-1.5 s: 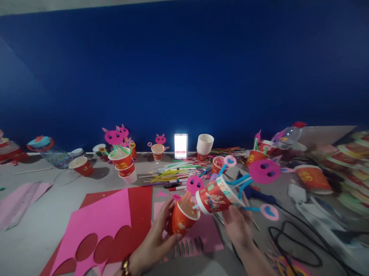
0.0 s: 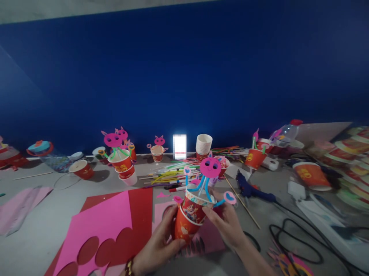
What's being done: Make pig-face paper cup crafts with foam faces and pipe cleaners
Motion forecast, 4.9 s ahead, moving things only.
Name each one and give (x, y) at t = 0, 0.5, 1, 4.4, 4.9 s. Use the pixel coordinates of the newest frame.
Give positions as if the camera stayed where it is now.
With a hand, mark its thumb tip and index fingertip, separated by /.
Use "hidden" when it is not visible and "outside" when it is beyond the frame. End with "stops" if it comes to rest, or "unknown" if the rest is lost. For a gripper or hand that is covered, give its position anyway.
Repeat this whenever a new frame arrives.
orange cup craft with small pig face: (187, 224) (187, 226) (186, 224) (141, 155) (141, 156)
pig-face cup craft with blue arms: (197, 205) (196, 206) (192, 204) (136, 145) (137, 145)
right hand: (203, 205)/(200, 189) (202, 205)/(197, 191) (206, 205)/(204, 187) (140, 161)/(145, 150) (142, 162)/(146, 152)

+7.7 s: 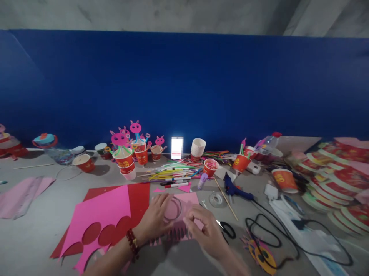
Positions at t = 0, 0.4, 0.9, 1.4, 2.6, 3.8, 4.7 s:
thin roll of tape: (172, 209) (186, 206) (188, 205) (185, 203) (141, 196) stops
red patterned paper cup: hidden hidden hidden (198, 148) (173, 212) (176, 217) (176, 220)
left hand: (173, 218)/(175, 194) (188, 223)/(190, 196) (184, 218)/(188, 196) (185, 214)/(185, 192) (171, 221)/(174, 201) (182, 226)/(177, 201) (177, 217)/(175, 196)
right hand: (186, 215)/(193, 231) (202, 182)/(203, 192) (197, 148)/(197, 144) (199, 143)/(201, 142) (183, 223)/(175, 220) (181, 215)/(179, 205) (185, 215)/(180, 201)

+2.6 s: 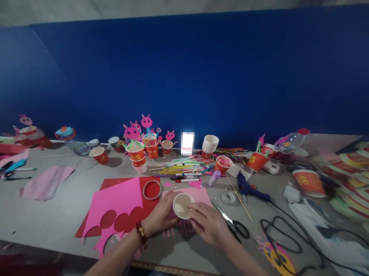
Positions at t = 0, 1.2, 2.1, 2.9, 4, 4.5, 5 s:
red patterned paper cup: (183, 207) (187, 213) (187, 216) (177, 208) (172, 205) (174, 205) (180, 204)
black-handled scissors: (231, 222) (231, 222) (231, 222) (230, 222) (219, 235) (223, 240) (226, 227)
left hand: (181, 216)/(184, 197) (193, 222)/(189, 197) (189, 213)/(186, 192) (180, 205)/(176, 191) (172, 197)/(170, 190) (173, 198)/(171, 191) (182, 202)/(176, 198)
right hand: (194, 219)/(186, 215) (192, 211)/(190, 201) (197, 211)/(191, 197) (239, 230)/(228, 220) (227, 244)/(217, 229) (225, 245)/(212, 228) (212, 210)/(209, 214)

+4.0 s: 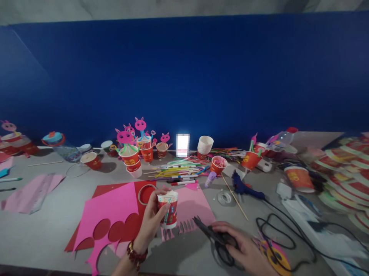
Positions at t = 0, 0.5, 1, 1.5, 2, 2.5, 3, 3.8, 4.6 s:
red patterned paper cup: (168, 210) (170, 210) (176, 209) (178, 208) (177, 207) (174, 207) (173, 207) (172, 202) (171, 196)
black-handled scissors: (216, 238) (221, 242) (223, 230) (204, 232) (203, 232) (202, 232) (202, 232) (202, 233) (199, 228)
left hand: (168, 202)/(166, 195) (169, 202)/(167, 195) (178, 206)/(172, 202) (178, 207)/(177, 208) (176, 206)/(178, 206) (175, 207)/(179, 206) (173, 209)/(179, 210) (173, 207)/(177, 206) (172, 206)/(176, 206)
right hand: (224, 246)/(214, 232) (223, 247)/(209, 230) (209, 214)/(206, 217) (189, 216)/(181, 210) (189, 218)/(180, 213) (189, 221)/(182, 222) unknown

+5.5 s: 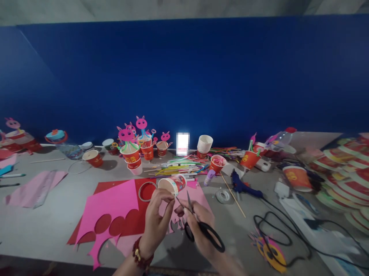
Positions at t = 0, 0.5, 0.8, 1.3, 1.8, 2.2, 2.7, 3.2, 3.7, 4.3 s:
red patterned paper cup: (172, 186) (182, 185) (176, 182) (179, 185) (181, 188) (179, 186) (180, 185) (176, 182) (172, 184) (166, 188)
black-handled scissors: (196, 220) (194, 220) (194, 217) (193, 213) (193, 213) (192, 216) (191, 216) (189, 216) (190, 211) (190, 215)
left hand: (171, 201)/(174, 201) (170, 200)/(172, 200) (170, 200)/(174, 202) (170, 199)/(174, 200) (171, 200)/(174, 202) (172, 201)/(173, 200) (171, 199)/(172, 199) (173, 196)/(173, 198) (173, 199)/(173, 200) (171, 194)/(164, 177)
right hand: (185, 209)/(176, 205) (184, 210)/(175, 207) (184, 206)/(176, 202) (186, 201)/(179, 201) (182, 205)/(177, 208) (181, 207)/(178, 207) (183, 206)/(180, 214) (183, 207)/(180, 215) (182, 201)/(177, 213) (182, 207)/(185, 221)

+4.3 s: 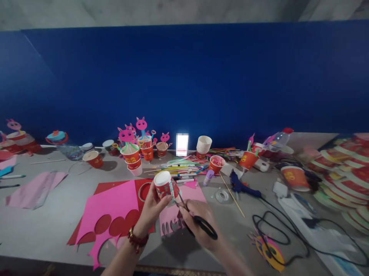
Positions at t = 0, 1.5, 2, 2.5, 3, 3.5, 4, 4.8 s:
red patterned paper cup: (166, 187) (167, 198) (167, 202) (170, 206) (167, 211) (170, 201) (168, 201) (171, 209)
black-handled scissors: (190, 213) (192, 213) (191, 213) (190, 213) (188, 222) (192, 213) stops
left hand: (171, 193)/(164, 177) (169, 201)/(170, 182) (169, 201)/(170, 184) (175, 212)/(175, 188) (173, 215)/(178, 194) (176, 207)/(169, 190) (174, 213)/(164, 182) (174, 210)/(173, 194)
right hand: (182, 206)/(185, 220) (185, 207)/(188, 217) (184, 208)/(187, 216) (181, 207)/(184, 221) (182, 216)/(184, 225) (183, 204)/(182, 218) (186, 202)/(181, 213) (189, 201)/(186, 214)

